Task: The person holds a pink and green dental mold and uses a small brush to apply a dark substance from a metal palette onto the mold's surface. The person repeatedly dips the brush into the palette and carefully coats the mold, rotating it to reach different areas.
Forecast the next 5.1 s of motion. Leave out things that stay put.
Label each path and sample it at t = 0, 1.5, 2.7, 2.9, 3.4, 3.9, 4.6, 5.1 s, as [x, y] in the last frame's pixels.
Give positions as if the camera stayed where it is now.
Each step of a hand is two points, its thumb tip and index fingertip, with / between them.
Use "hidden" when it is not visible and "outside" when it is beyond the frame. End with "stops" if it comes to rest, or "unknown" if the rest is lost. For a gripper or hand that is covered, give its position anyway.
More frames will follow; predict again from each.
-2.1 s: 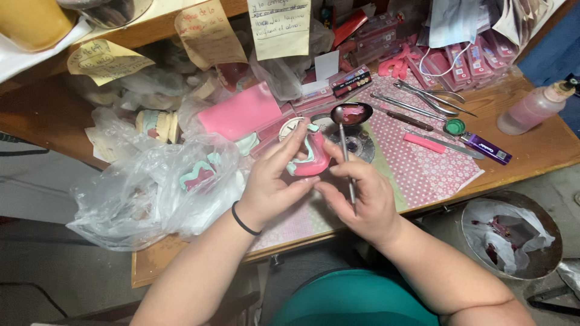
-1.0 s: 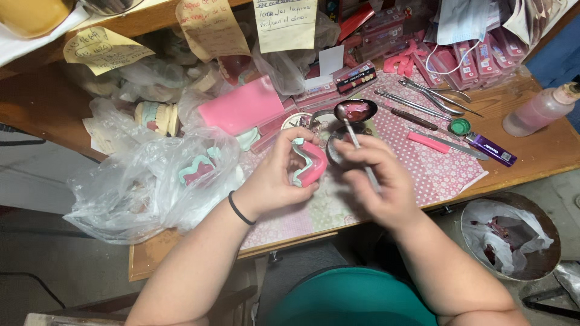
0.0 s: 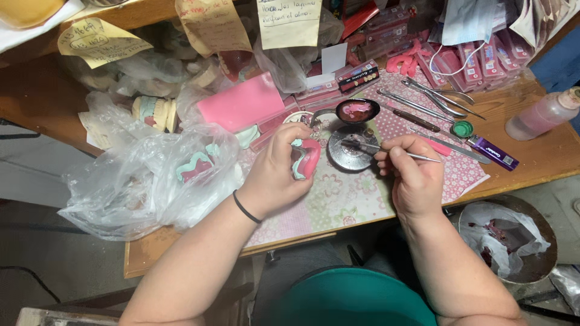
thin metal wax applicator tool: [397, 151] [361, 172] [366, 173] [369, 176] [361, 181] [365, 178] [365, 175] [400, 149]
right hand: [393, 149]/[386, 145] [368, 175]/[363, 173] [366, 178]/[360, 173] [367, 178]/[359, 173] [363, 187]/[353, 180] [369, 183]/[360, 179] [369, 180]/[360, 173] [400, 142]/[393, 144]

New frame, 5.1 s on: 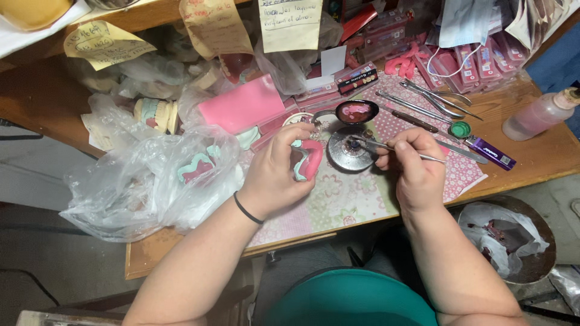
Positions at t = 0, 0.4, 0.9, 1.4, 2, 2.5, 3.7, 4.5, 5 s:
pink and green dental mold: [306, 159] [308, 159] [308, 159] [308, 160] [308, 159] [321, 182] [313, 177] stops
thin metal wax applicator tool: [399, 149] [400, 150] [400, 150] [400, 151] [399, 150] [402, 150] [365, 177] [368, 181] [366, 184]
left hand: [308, 171]/[307, 135] [309, 171]/[307, 136] [309, 171]/[308, 137] [309, 171]/[309, 135] [310, 171]/[309, 135] [321, 204]/[325, 156] [316, 183]/[316, 150] stops
right hand: [399, 142]/[393, 144] [400, 143]/[394, 145] [401, 144]/[395, 146] [401, 144]/[395, 145] [401, 145]/[395, 146] [401, 143]/[395, 144] [368, 181]/[359, 178] [368, 185]/[359, 181] [367, 186]/[357, 183]

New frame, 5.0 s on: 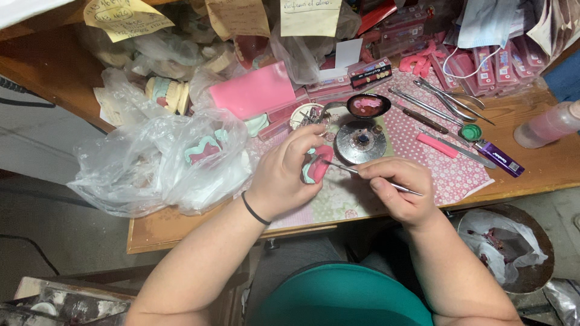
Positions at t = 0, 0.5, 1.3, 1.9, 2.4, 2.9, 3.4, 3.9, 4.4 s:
pink and green dental mold: [317, 164] [316, 162] [317, 164] [330, 136] [330, 142] stops
thin metal wax applicator tool: [372, 177] [370, 176] [369, 175] [424, 124] [395, 151] [383, 164] [393, 161] [419, 125] [385, 157]
left hand: [320, 170]/[324, 140] [317, 170]/[322, 138] [320, 170]/[322, 140] [334, 147]/[329, 112] [331, 145]/[332, 120] [332, 149]/[334, 122] [334, 146]/[331, 119] [339, 144]/[332, 118] [340, 144]/[334, 121]
right hand: [373, 180]/[363, 176] [370, 180]/[361, 175] [368, 179]/[362, 172] [427, 114]/[416, 115] [400, 151]/[389, 147] [373, 167]/[367, 160] [389, 163]/[378, 157] [425, 119]/[414, 119] [377, 162]/[372, 154]

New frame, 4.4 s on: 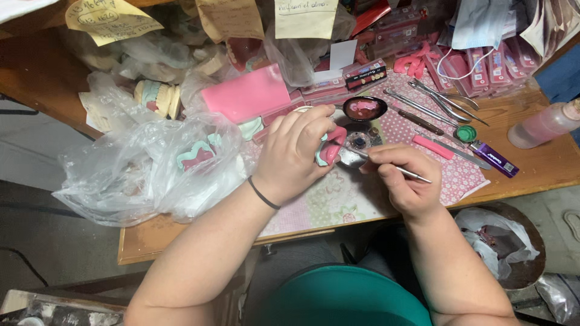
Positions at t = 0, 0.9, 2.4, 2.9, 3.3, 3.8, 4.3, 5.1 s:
thin metal wax applicator tool: [382, 162] [416, 149] [381, 173] [381, 168] [414, 134] [418, 145] [379, 171] [413, 134]
right hand: [375, 167]/[369, 159] [415, 150]/[401, 140] [380, 178]/[369, 171] [373, 173]/[365, 166] [418, 132]/[407, 130] [421, 140]/[406, 136] [375, 176]/[366, 170] [419, 129]/[408, 130]

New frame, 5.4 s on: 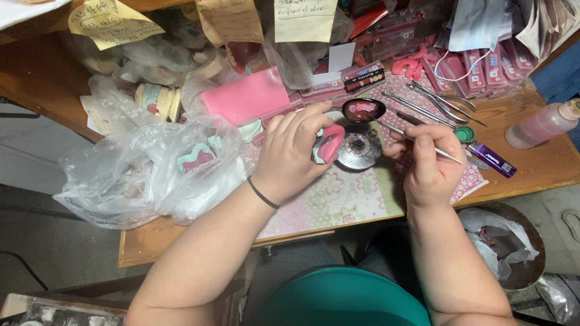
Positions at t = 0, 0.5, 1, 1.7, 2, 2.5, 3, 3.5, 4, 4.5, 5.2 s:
pink and green dental mold: [328, 145] [329, 145] [329, 146] [329, 146] [329, 146] [329, 147] [327, 143] [326, 140] [325, 138] [328, 141] [337, 154]
thin metal wax applicator tool: [417, 141] [379, 173] [385, 165] [379, 165] [379, 167] [384, 159] [385, 175] [416, 140] [425, 144] [410, 156] [406, 155]
left hand: [337, 148]/[328, 123] [334, 151]/[330, 123] [333, 151]/[330, 122] [333, 150]/[330, 122] [332, 152]/[330, 121] [333, 152]/[331, 122] [326, 160]/[326, 119] [333, 154]/[323, 112] [333, 154]/[321, 105] [331, 163]/[322, 101] [328, 183]/[341, 120]
right hand: [422, 136]/[408, 134] [372, 178]/[364, 170] [382, 169]/[373, 163] [374, 168]/[367, 161] [372, 171]/[365, 162] [379, 167]/[372, 160] [381, 182]/[370, 172] [418, 139]/[415, 135] [428, 147]/[422, 136] [392, 177]/[386, 167] [368, 172]/[383, 166]

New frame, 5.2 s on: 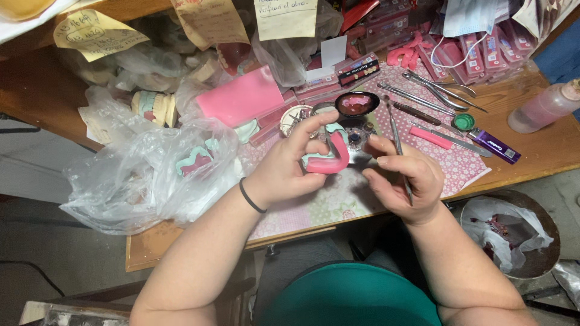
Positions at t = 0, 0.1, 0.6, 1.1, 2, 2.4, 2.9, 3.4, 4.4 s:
pink and green dental mold: [329, 152] [330, 155] [334, 167] [332, 165] [330, 166] [332, 166] [334, 169] [325, 160] [328, 175]
thin metal wax applicator tool: [399, 149] [399, 147] [391, 152] [383, 163] [363, 171] [367, 173] [369, 175] [423, 161] [404, 64]
left hand: [322, 181]/[331, 117] [326, 186]/[341, 119] [331, 198]/[348, 133] [333, 196]/[347, 130] [328, 196]/[342, 139] [331, 199]/[347, 140] [331, 198]/[349, 139] [326, 191]/[341, 129] [323, 202]/[345, 142]
right hand: [361, 168]/[375, 162] [358, 171]/[375, 162] [353, 176]/[376, 168] [353, 180]/[368, 184] [349, 183]/[353, 188] [347, 183]/[355, 191] [350, 182]/[360, 193] [380, 167]/[411, 169] [378, 97]/[403, 80]

